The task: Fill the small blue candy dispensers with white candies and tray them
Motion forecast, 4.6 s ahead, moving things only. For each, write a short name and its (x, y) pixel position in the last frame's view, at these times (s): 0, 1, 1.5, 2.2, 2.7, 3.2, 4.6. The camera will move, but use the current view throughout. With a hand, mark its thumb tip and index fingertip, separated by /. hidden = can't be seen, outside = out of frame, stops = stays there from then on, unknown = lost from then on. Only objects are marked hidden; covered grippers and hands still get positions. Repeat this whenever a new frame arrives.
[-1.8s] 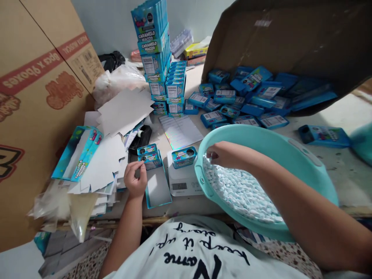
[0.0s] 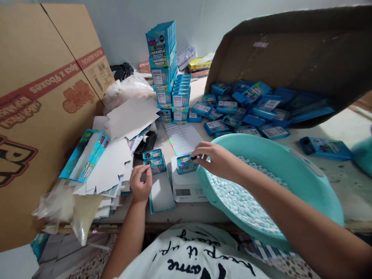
small blue candy dispenser: (187, 164) (187, 164) (187, 164) (175, 167) (149, 190) (160, 182) (158, 172)
left hand: (147, 168)/(149, 166) (147, 168)/(149, 166) (149, 168)/(150, 166) (176, 170)/(173, 158) (142, 195)/(153, 180) (146, 181)/(161, 175) (159, 179)/(154, 149)
right hand: (195, 157)/(189, 159) (212, 155)/(212, 154) unknown

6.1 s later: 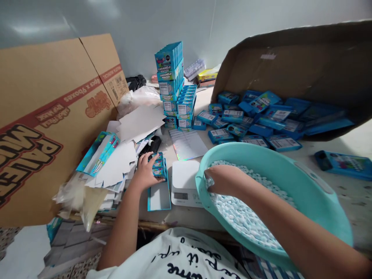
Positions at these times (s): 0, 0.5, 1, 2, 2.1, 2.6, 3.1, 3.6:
small blue candy dispenser: (220, 136) (220, 136) (218, 137) (224, 127) (237, 137) (228, 178) (230, 187) (232, 188)
left hand: (162, 178)/(158, 155) (161, 177)/(158, 155) (161, 178)/(160, 156) (161, 177)/(159, 156) (162, 178)/(159, 156) (227, 187)/(240, 175) (230, 195)/(235, 181) (231, 196)/(235, 182)

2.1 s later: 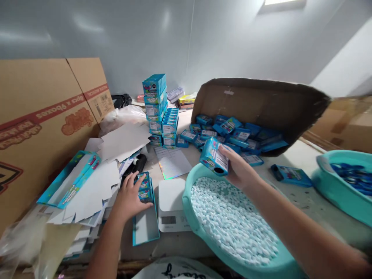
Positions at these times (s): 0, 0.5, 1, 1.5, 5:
small blue candy dispenser: (214, 157) (212, 196) (215, 205) (215, 206) (204, 189)
left hand: (147, 201)/(144, 176) (211, 206)/(220, 192) (214, 214)/(217, 199) (215, 215)/(217, 199) (208, 195)/(204, 182)
right hand: (217, 145)/(209, 147) (204, 170)/(203, 176) (209, 177)/(207, 181) (201, 177)/(201, 184) (206, 192)/(202, 196)

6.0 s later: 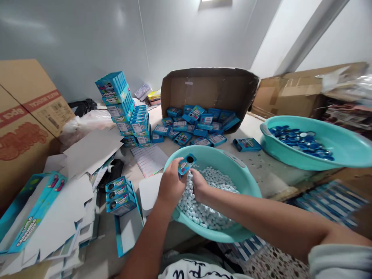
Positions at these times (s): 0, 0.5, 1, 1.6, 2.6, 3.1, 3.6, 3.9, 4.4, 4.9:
small blue candy dispenser: (186, 165) (187, 169) (190, 174) stops
handful of white candies: (190, 183) (205, 148) (202, 150) (199, 153) stops
left hand: (184, 171)/(183, 159) (189, 176)/(185, 164) (189, 181)/(188, 168) (188, 181)/(186, 171) (187, 182)/(186, 174) (187, 181)/(186, 173) (187, 180)/(184, 169) (187, 181)/(184, 169) (187, 180)/(184, 170) (187, 180)/(185, 173)
right hand: (185, 168)/(182, 172) (208, 143)/(206, 139) (202, 141)/(199, 138) (200, 144)/(195, 143) (198, 144)/(194, 144) (198, 144)/(194, 144) stops

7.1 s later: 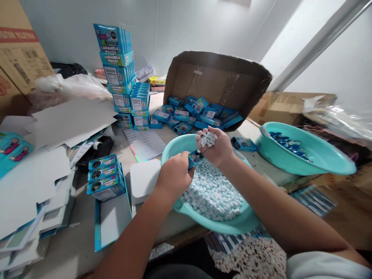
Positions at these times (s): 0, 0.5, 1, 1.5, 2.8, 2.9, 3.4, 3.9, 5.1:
right hand: (207, 128)/(208, 129) (207, 127)/(207, 128) (208, 127)/(210, 131) (208, 127)/(210, 131) (208, 123)/(210, 130) (207, 120)/(209, 130) (211, 119)/(206, 129) (212, 121)/(206, 129) (202, 131)/(202, 123)

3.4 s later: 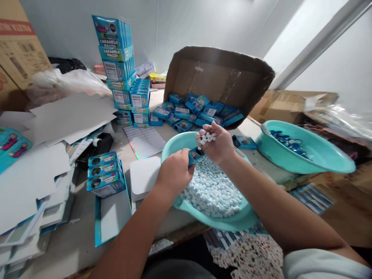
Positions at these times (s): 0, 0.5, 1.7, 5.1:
small blue candy dispenser: (195, 157) (195, 156) (195, 156) (186, 143)
left hand: (191, 164)/(189, 157) (191, 164)/(188, 157) (191, 164)/(188, 159) (185, 152)/(179, 141)
right hand: (211, 116)/(207, 126) (213, 118)/(206, 126) (203, 128)/(202, 120) (175, 173)/(171, 167)

